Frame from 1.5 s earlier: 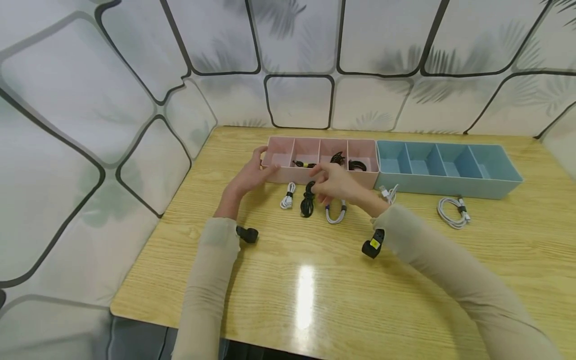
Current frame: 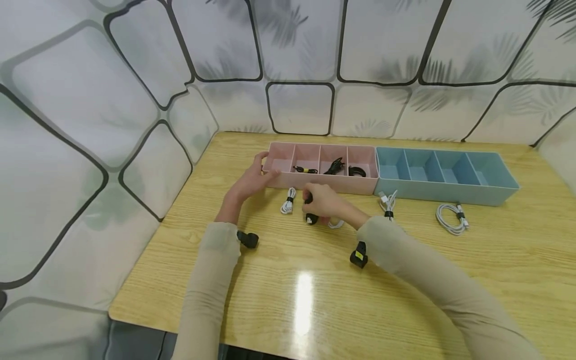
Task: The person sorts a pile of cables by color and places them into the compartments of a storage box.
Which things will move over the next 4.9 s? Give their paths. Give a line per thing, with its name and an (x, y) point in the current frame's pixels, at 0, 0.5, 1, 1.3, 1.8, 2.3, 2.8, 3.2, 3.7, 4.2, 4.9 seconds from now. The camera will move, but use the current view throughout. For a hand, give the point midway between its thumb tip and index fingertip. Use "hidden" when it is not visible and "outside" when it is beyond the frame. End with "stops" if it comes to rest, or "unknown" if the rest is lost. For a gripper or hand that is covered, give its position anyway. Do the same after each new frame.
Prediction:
bundled black cable: (311, 208) (312, 207) (308, 203) (307, 201) (301, 188) (300, 169) (293, 156) (288, 157) (288, 157) (281, 163) (281, 163)
right hand: (303, 204) (308, 202) (307, 199) (306, 196) (302, 186) (301, 166) (294, 154) (290, 154) (289, 153) (290, 151) (295, 152)

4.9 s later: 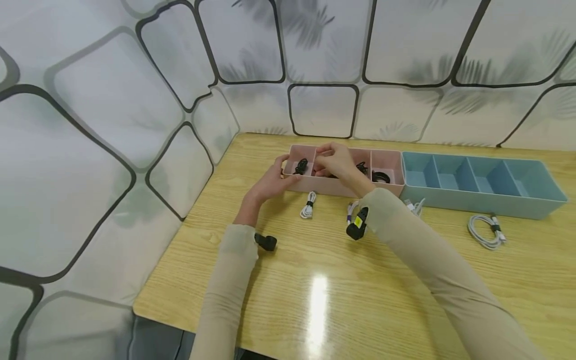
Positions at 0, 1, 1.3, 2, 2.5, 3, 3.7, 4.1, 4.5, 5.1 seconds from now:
small bundled white cable: (309, 205) (309, 205) (309, 205) (309, 205) (308, 207) (307, 205) (310, 209) (313, 209) (316, 207) (327, 202)
right hand: (316, 156) (367, 152) (340, 174) (308, 198) (306, 205) (308, 209) (313, 210) (315, 210) (316, 207) (325, 198)

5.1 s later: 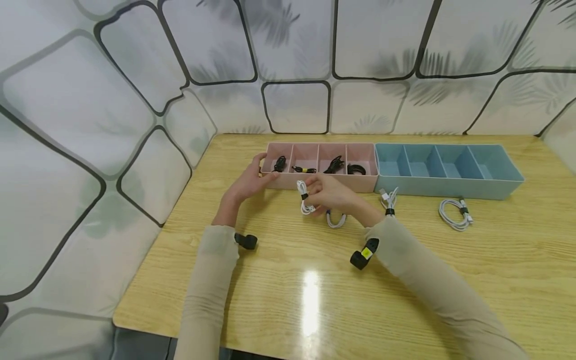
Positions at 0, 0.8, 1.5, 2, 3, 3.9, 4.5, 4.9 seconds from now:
small bundled white cable: (305, 197) (342, 178) (389, 155) (405, 149) (406, 148) (410, 150) (411, 152) (392, 163)
right hand: (304, 193) (342, 173) (388, 149) (403, 144) (401, 153) stops

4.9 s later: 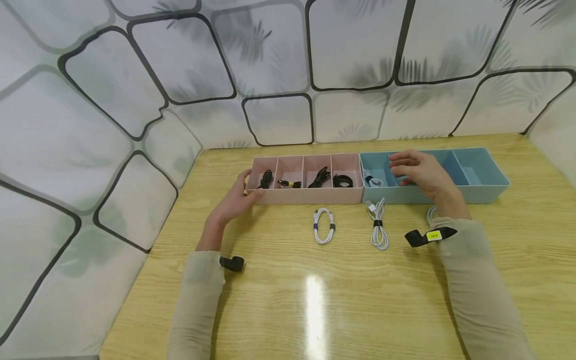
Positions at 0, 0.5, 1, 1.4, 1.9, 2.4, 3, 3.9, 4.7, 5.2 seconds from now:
white cable loop with two dark ties: (324, 226) (324, 226) (324, 226) (324, 226) (324, 226) (324, 226) (325, 226) (336, 231) (344, 209) (349, 200)
right hand: (389, 163) (390, 162) (391, 159) (378, 167) (346, 194) (329, 223) (328, 233) (337, 224) (344, 203) (347, 194)

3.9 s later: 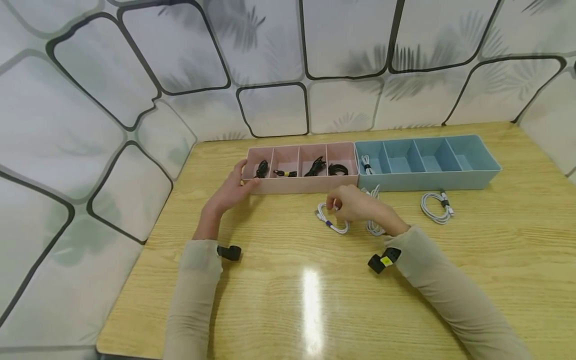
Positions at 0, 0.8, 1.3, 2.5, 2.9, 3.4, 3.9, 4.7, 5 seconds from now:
white cable loop with two dark ties: (332, 218) (339, 196) (344, 187) (394, 152) (401, 150) (401, 151) (400, 154) (407, 156) (408, 156)
right hand: (333, 211) (340, 190) (343, 182) (399, 147) (407, 145) stops

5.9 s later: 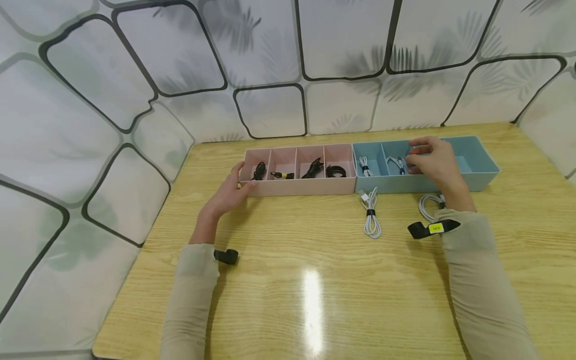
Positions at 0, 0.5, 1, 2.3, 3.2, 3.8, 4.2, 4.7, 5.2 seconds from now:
right hand: (407, 150) (407, 149) (406, 148) (405, 149) (404, 150) (403, 151) (398, 154) (387, 173) (384, 181)

